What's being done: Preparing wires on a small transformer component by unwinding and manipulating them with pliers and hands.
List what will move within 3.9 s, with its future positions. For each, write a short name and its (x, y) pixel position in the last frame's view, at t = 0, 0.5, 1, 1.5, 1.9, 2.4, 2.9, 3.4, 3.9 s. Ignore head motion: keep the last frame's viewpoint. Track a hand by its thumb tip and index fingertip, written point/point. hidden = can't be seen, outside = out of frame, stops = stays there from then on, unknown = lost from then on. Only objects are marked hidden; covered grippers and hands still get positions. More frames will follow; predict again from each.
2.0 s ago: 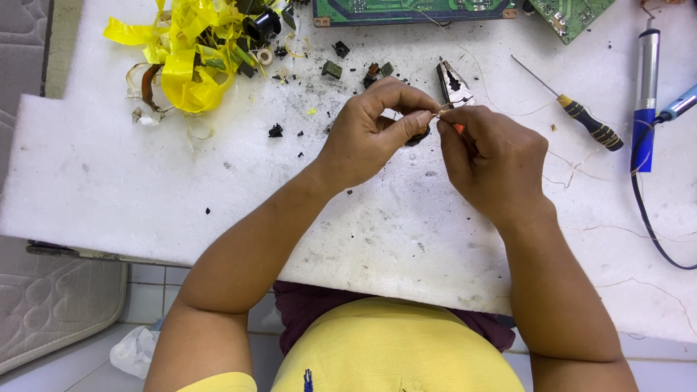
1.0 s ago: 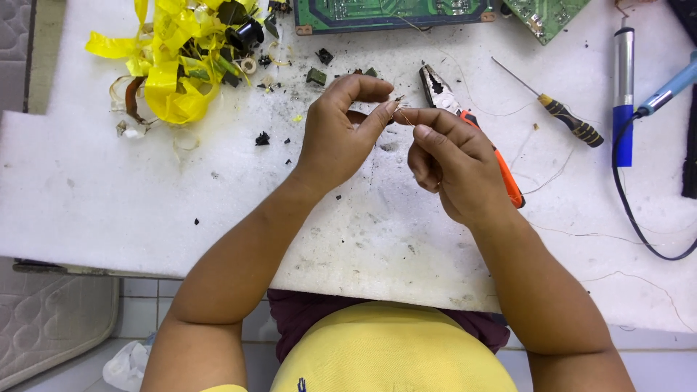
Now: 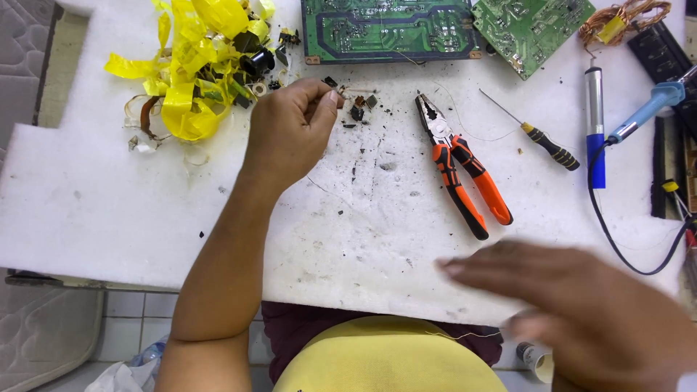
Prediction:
small black transformer with copper windings: (328, 101) (319, 120) (356, 113) (368, 129) (355, 121) (352, 111) (352, 110) (371, 127) (371, 130)
orange and black pliers: (449, 146) (449, 146) (445, 146) (472, 153) (461, 142) (389, 172) (397, 167) (403, 157) (412, 157)
left hand: (334, 98)/(340, 108) (319, 111)/(316, 127) (346, 108)/(359, 117) (367, 111)/(371, 125) (360, 107)/(354, 121) (356, 100)/(350, 108) (361, 103)/(355, 105) (381, 129)/(374, 129) (382, 128)/(378, 128)
right hand: (498, 315)/(449, 262) (445, 256)/(451, 228) (440, 195)/(467, 175) (496, 219)/(467, 174) (494, 204)/(445, 153) (436, 200)/(396, 173) (435, 191)/(399, 167) (444, 182)/(407, 167) (454, 185)/(414, 168)

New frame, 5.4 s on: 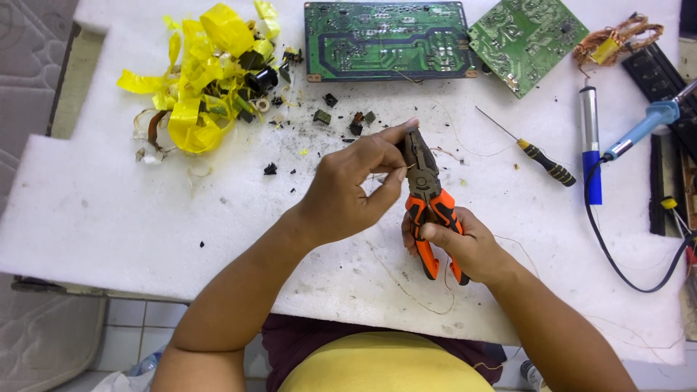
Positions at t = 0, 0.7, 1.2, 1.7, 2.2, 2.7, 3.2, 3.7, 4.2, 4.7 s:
small black transformer with copper windings: (404, 147) (433, 135) (389, 146) (385, 158) (404, 139) (451, 138) (451, 138) (451, 138) (451, 138) (439, 131)
orange and black pliers: (427, 196) (451, 179) (414, 190) (408, 198) (417, 180) (421, 174) (629, 118) (543, 117) (518, 131) (470, 141)
left hand: (400, 168)/(399, 170) (441, 210)/(412, 193) (456, 214)/(463, 203) (458, 205)/(448, 215) (315, 152)/(397, 182) (428, 193)/(449, 263) (279, 39)/(298, 34) (309, 67)/(309, 40) (448, 145)/(456, 116) (437, 146)/(443, 123)
right hand: (419, 223)/(403, 225) (417, 208)/(421, 212) (394, 257)/(391, 250) (385, 255)/(392, 265) (394, 234)/(392, 243) (406, 241)/(395, 228) (567, 171)/(536, 127) (521, 148)/(534, 144) (505, 162)/(530, 150) (476, 181)/(506, 144)

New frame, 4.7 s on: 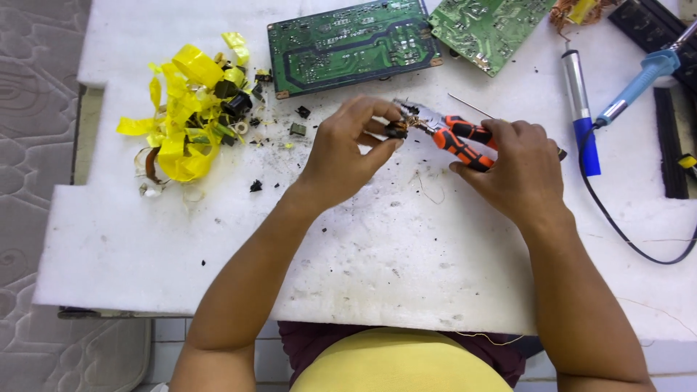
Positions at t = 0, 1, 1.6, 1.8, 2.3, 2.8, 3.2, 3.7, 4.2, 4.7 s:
small black transformer with copper windings: (396, 128) (410, 178) (404, 171) (414, 178) (409, 178) (409, 179) (404, 170) (394, 165) (389, 166) (419, 196)
orange and black pliers: (444, 131) (433, 141) stops
left hand: (398, 143)/(397, 121) (410, 191)/(405, 169) (405, 184)/(399, 161) (412, 190)/(408, 168) (412, 185)/(405, 170) (409, 178)/(412, 167) (401, 168)/(401, 157) (399, 169)/(397, 152) (399, 175)/(391, 155) (411, 207)/(419, 164)
right hand: (457, 169)/(483, 127) (437, 173)/(442, 169) (437, 177)/(444, 167) (436, 178)/(441, 164) (427, 186)/(432, 182) (439, 180)/(443, 184) (409, 215)/(417, 215) (456, 179)/(461, 183) (456, 201)/(453, 201) (496, 164)/(492, 164)

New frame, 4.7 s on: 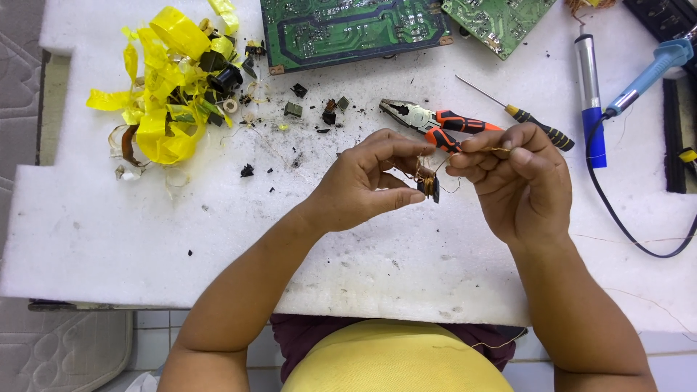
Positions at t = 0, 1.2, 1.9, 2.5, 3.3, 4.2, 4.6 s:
small black transformer with copper windings: (428, 186) (402, 142) (416, 156) (358, 105) (418, 184) (397, 161) (393, 137)
left hand: (419, 197)/(430, 151) (404, 159)/(399, 128) (413, 159)/(418, 142) (351, 103)/(354, 103) (411, 192)/(419, 169) (395, 172)/(395, 122) (392, 143)/(396, 120)
right hand: (512, 153)/(508, 153) (451, 179)/(444, 180) (460, 142)/(456, 137) (420, 192)/(418, 191) (452, 164)/(440, 163) (456, 185)/(448, 179) (436, 195)/(428, 190)

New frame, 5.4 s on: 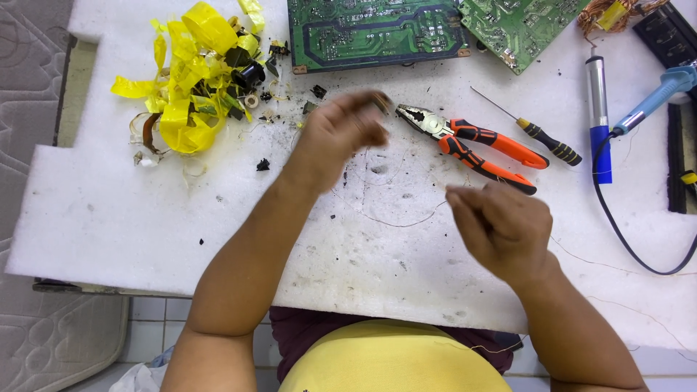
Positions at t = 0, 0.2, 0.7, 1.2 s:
small black transformer with copper windings: (377, 107) (272, 50) (358, 94) (387, 117)
left hand: (362, 114)/(367, 98) (273, 56)/(279, 46) (351, 114)/(361, 77) (375, 130)/(386, 92)
right hand: (457, 199)/(456, 195) (475, 202)/(473, 208) (478, 156)/(466, 142) (381, 165)/(400, 138)

